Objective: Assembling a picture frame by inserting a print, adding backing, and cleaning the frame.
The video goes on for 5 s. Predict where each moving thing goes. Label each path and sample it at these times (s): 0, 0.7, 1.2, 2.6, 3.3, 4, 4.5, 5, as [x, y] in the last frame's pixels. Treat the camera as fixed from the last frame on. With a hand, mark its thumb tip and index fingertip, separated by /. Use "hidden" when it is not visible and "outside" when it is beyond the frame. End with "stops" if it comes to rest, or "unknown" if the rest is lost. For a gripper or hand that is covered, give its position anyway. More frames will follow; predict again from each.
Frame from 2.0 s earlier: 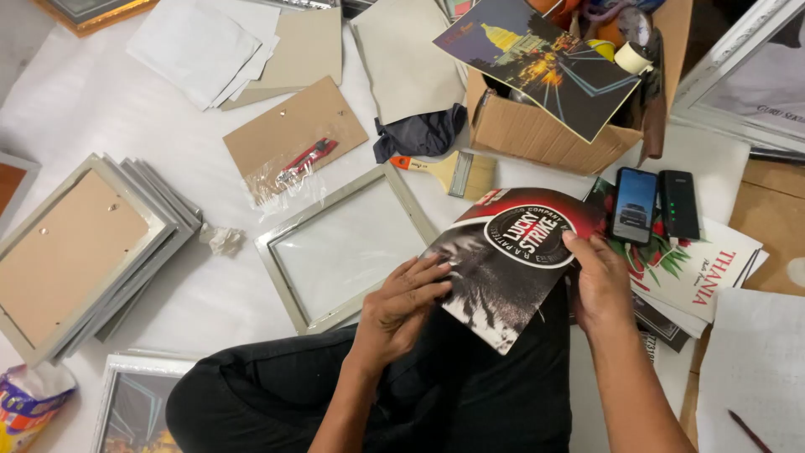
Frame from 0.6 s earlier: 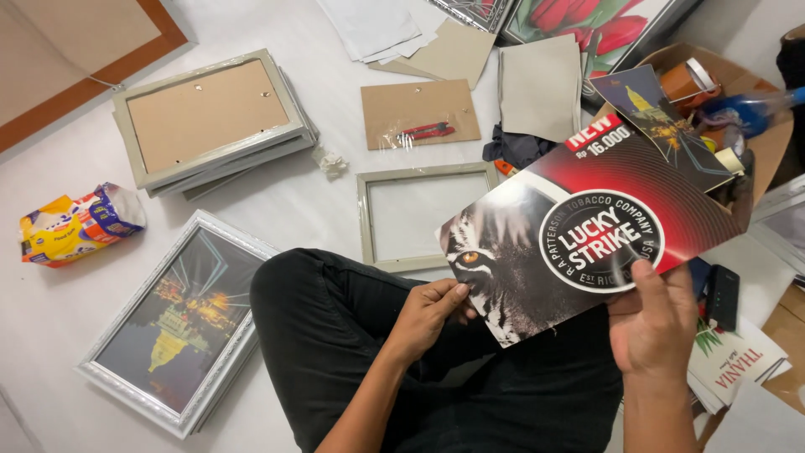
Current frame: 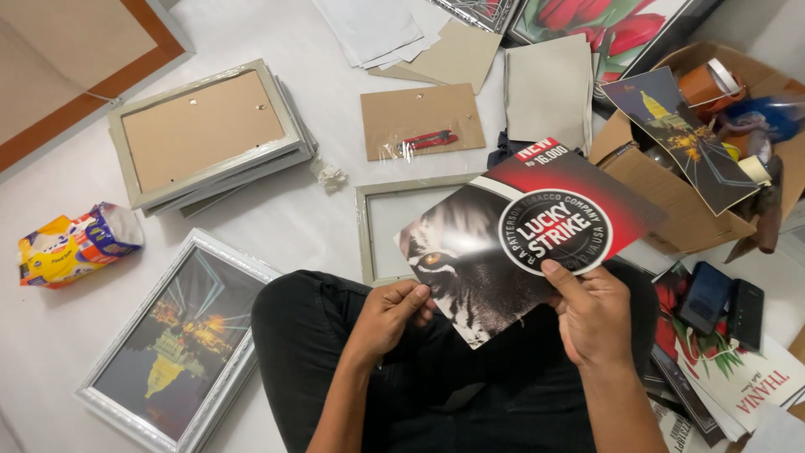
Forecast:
Lucky Strike tiger print: [525, 239] [499, 97] [499, 104] [425, 212] stops
left hand: [425, 287]/[431, 306] [447, 204]/[446, 201] [490, 234]/[492, 240] [367, 235]/[355, 242] [376, 234]/[350, 238] [372, 234]/[346, 230] [370, 241]/[345, 228] [380, 252]/[363, 230]
right hand: [549, 262]/[553, 249] [505, 137]/[506, 134] [482, 143]/[481, 146] [484, 223]/[497, 229] [481, 227]/[504, 232] [478, 229]/[503, 225] [476, 236]/[504, 220] [478, 229]/[504, 215]

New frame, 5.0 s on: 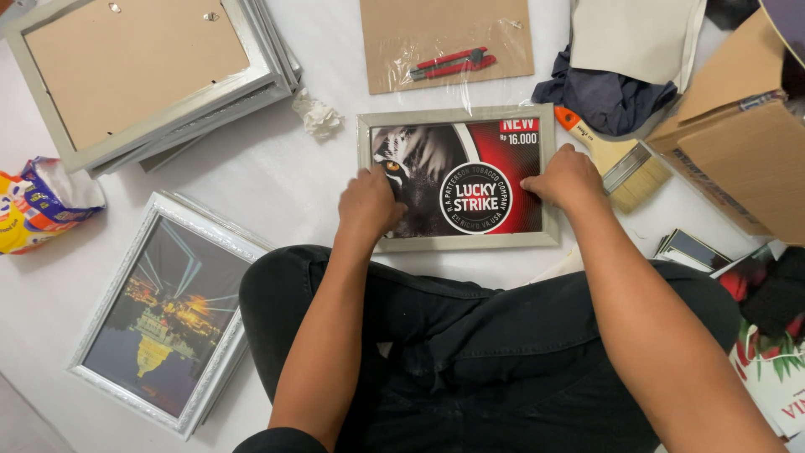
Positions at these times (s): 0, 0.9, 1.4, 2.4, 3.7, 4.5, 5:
left hand: [400, 212]/[379, 182] [409, 227]/[406, 227] [404, 212]/[404, 217] [410, 224]/[403, 225] [501, 213]/[490, 211] [547, 226]/[534, 230] [377, 157]/[372, 150]
right hand: [528, 185]/[565, 164] [436, 240]/[426, 234] [439, 239]/[423, 233] [433, 237]/[419, 226] [501, 140]/[491, 130] [582, 117]/[571, 92] [552, 133]/[551, 113]

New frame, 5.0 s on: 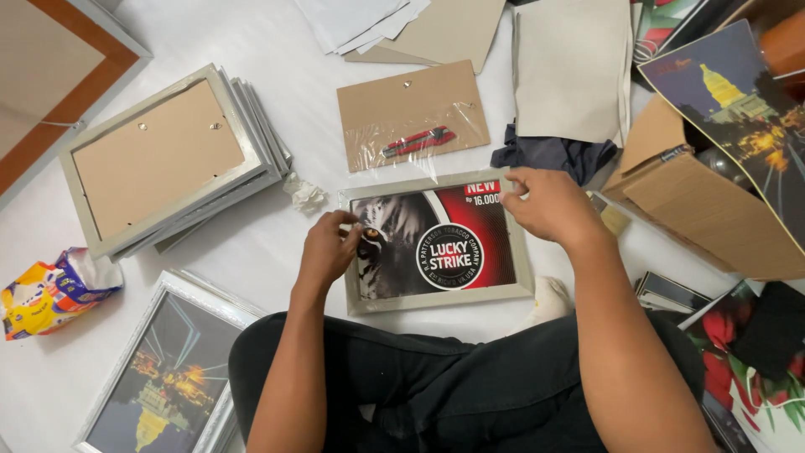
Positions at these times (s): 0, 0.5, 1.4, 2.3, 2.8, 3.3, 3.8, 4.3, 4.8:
clear plastic film: [416, 146] [416, 146] [416, 146] [416, 146] [416, 146] [428, 148] [443, 221] [439, 246] [438, 237]
left hand: [360, 229]/[357, 223] [378, 230]/[370, 222] [385, 260]/[363, 214] [379, 201]/[360, 179] [426, 146]/[424, 114] [427, 142]/[427, 116] [439, 255]/[436, 251] [468, 294]/[453, 249] [455, 307]/[441, 250]
right hand: [509, 200]/[510, 181] [460, 237]/[460, 220] [466, 250]/[475, 207] [458, 236]/[465, 202] [451, 231]/[460, 201] [454, 221]/[466, 202] [501, 182]/[501, 171] [469, 247]/[464, 229] [468, 281]/[466, 235]

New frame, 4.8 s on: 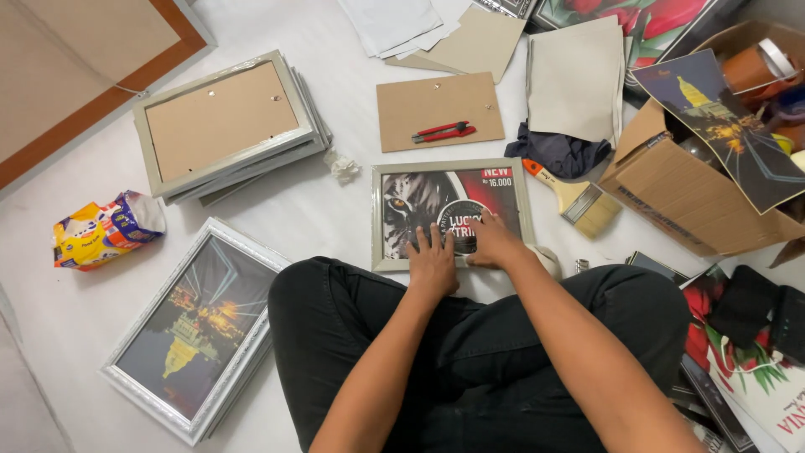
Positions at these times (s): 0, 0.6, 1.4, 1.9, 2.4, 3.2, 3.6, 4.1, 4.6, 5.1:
red utility knife: [444, 132] [444, 132] [444, 132] [444, 132] [444, 132] [444, 132] [444, 132] [444, 132] [445, 138] [496, 150]
left hand: [456, 282]/[448, 232] [417, 250]/[413, 227] [448, 289]/[436, 239] [426, 235]/[414, 210] [427, 244]/[418, 211] [419, 261]/[418, 248] [420, 259]/[412, 254] [427, 218]/[419, 212] [425, 154]/[425, 138] [472, 177]/[475, 162]
right hand: [469, 259]/[469, 223] [485, 269]/[485, 221] [450, 212]/[474, 188] [442, 209]/[468, 186] [451, 221]/[468, 194] [460, 263]/[467, 240] [471, 257]/[470, 239] [465, 211]/[469, 193] [458, 210]/[460, 198] [505, 151]/[501, 148]

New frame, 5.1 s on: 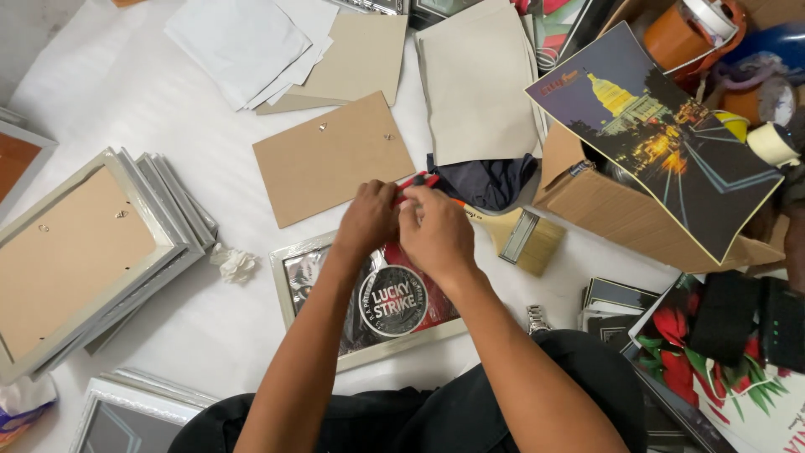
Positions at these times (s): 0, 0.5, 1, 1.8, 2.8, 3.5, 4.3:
brown backing board: [333, 159] [333, 159] [333, 159] [335, 151] [336, 240] [349, 243] [363, 269]
red utility knife: [407, 186] [537, 235] [498, 267] stops
left hand: [396, 211]/[395, 191] [497, 260]/[491, 259] [376, 204]/[353, 195] [309, 185]/[281, 195] [271, 287]/[261, 267] [286, 285]/[277, 265] [296, 308]/[279, 282]
right hand: [408, 208]/[405, 199] [472, 166]/[461, 162] [456, 176]/[447, 171] [429, 211]/[426, 201] [422, 218]/[421, 199] [427, 232]/[433, 196] [442, 255]/[447, 226]

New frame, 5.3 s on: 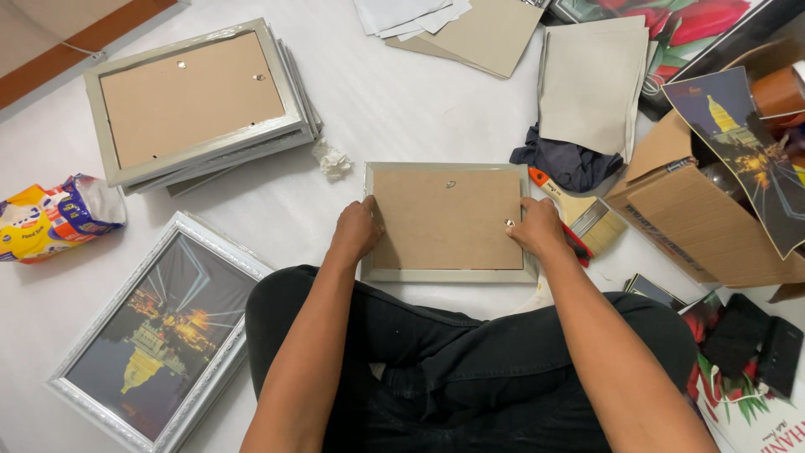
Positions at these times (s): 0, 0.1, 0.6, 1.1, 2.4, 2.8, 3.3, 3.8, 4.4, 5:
left hand: [380, 228]/[370, 201] [380, 228]/[370, 200] [387, 233]/[387, 214] [377, 228]/[381, 213] [372, 232]/[371, 235] [374, 233]/[369, 247] stops
right hand: [505, 231]/[523, 204] [505, 231]/[522, 204] [512, 221]/[515, 209] [491, 249]/[500, 213] [539, 235]/[538, 234] [533, 236]/[540, 243] [533, 237]/[540, 241] [535, 237]/[534, 246] stops

